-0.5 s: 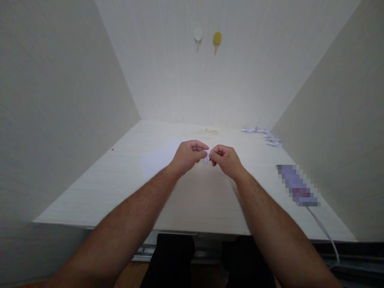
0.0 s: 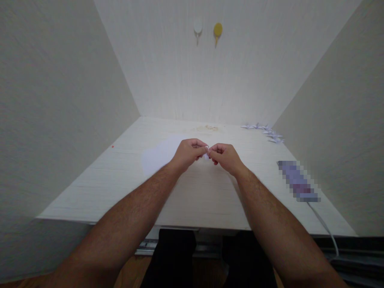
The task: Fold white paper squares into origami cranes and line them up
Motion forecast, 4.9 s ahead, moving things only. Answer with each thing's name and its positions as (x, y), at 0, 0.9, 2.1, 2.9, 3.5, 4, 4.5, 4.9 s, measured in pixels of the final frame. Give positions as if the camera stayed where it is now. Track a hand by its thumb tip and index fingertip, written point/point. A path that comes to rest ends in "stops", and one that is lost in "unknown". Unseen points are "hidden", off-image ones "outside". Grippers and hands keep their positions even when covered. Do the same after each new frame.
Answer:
white origami crane: (207, 152) (205, 151) (206, 148) (209, 143) stops
right hand: (207, 153)/(209, 155) (209, 152)/(211, 157) (210, 148)/(208, 152) (210, 145)/(213, 143) (211, 146)/(216, 138) (214, 145)/(215, 143) (217, 147)/(215, 147) (216, 147)/(213, 149)

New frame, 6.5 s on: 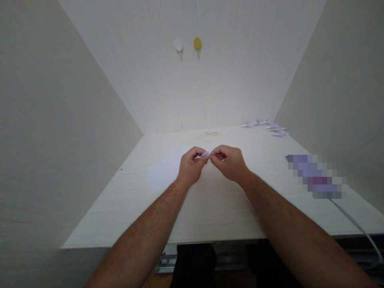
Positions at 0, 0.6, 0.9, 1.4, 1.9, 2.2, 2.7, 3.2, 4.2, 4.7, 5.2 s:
right hand: (212, 156)/(211, 157) (209, 155)/(211, 156) (208, 157)/(211, 157) (210, 156)/(211, 158) (210, 157)/(211, 159) (209, 157)/(210, 160) (212, 153)/(213, 153) (212, 155)/(213, 158) (212, 155)/(213, 154) (210, 149)/(210, 153) (214, 148)/(214, 151)

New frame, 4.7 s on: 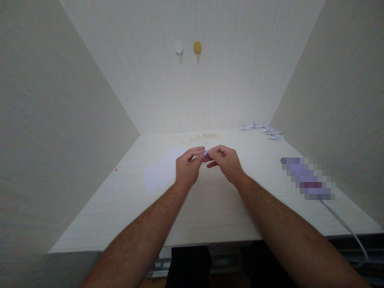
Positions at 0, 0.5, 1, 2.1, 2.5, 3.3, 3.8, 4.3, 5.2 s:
white origami crane: (205, 154) (209, 153) (210, 154) (206, 158) (204, 158) (203, 163) (201, 167) stops
left hand: (205, 155)/(206, 152) (206, 156)/(205, 153) (206, 158)/(205, 154) (208, 159)/(205, 163) (205, 159)/(206, 162) (207, 160)/(207, 162) (204, 162)/(202, 164) (203, 161)/(199, 164) (199, 163)/(198, 167)
right hand: (208, 151)/(208, 155) (212, 150)/(212, 153) (213, 150)/(213, 154) (215, 151)/(216, 154) (208, 157)/(208, 154) (211, 159)/(213, 165) (211, 163)/(214, 167) (213, 162)/(215, 166) (217, 165)/(218, 169)

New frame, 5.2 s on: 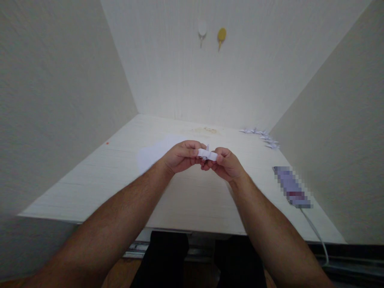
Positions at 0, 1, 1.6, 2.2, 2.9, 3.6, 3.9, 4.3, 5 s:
white origami crane: (208, 154) (203, 138) (210, 143) (253, 132) stops
left hand: (201, 152)/(198, 157) (200, 139)/(197, 145) (208, 149)/(207, 149) (210, 160)/(208, 166) (210, 160)/(208, 165) (208, 158)/(207, 163) (184, 142)/(178, 137) (171, 151)/(160, 141) (169, 151)/(166, 141)
right hand: (219, 158)/(217, 163) (219, 141)/(218, 144) (218, 143)/(217, 146) (259, 135)/(258, 136) (257, 136)/(259, 137) (212, 149)/(212, 151) stops

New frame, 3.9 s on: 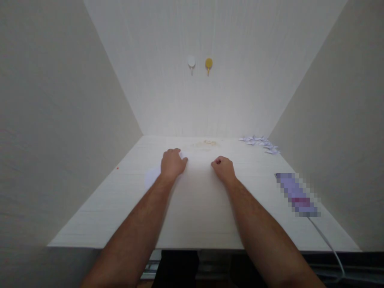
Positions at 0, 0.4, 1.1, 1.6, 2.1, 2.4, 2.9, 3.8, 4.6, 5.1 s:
white paper square: hidden (170, 161) (174, 160) (193, 159) (205, 158) (204, 159) (205, 157) (204, 160) (205, 162) (203, 160)
white paper square: hidden hidden hidden hidden (183, 158) (188, 154) (181, 159) (166, 172) stops
left hand: (187, 159)/(181, 154) (175, 168)/(165, 160) (174, 168)/(171, 159) (196, 162)/(193, 155) (188, 164)/(176, 153) (188, 159)/(186, 156) unknown
right hand: (215, 163)/(214, 165) (215, 163)/(214, 165) (214, 163)/(213, 166) (205, 161)/(204, 156) (218, 159)/(216, 159) (218, 158)/(216, 159) (218, 158)/(216, 158) (212, 159)/(213, 161) (214, 157)/(216, 157) (209, 160)/(214, 164)

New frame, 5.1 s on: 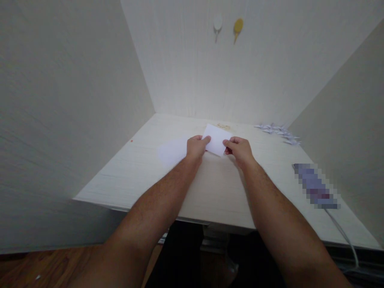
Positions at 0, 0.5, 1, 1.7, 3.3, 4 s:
white paper square: (217, 140) (218, 137) (217, 136) (218, 139) (222, 140) (227, 137)
white paper square: hidden hidden hidden hidden (217, 137) (195, 138)
left hand: (212, 137)/(208, 141) (221, 136)/(220, 136) (221, 137)/(218, 137) (220, 137)/(217, 137) (215, 136)/(215, 138) (185, 135)/(184, 131)
right hand: (223, 141)/(228, 146) (220, 140)/(221, 141) (218, 142)/(220, 139) (220, 142)/(220, 140) (226, 138)/(227, 142) (236, 134)/(242, 139)

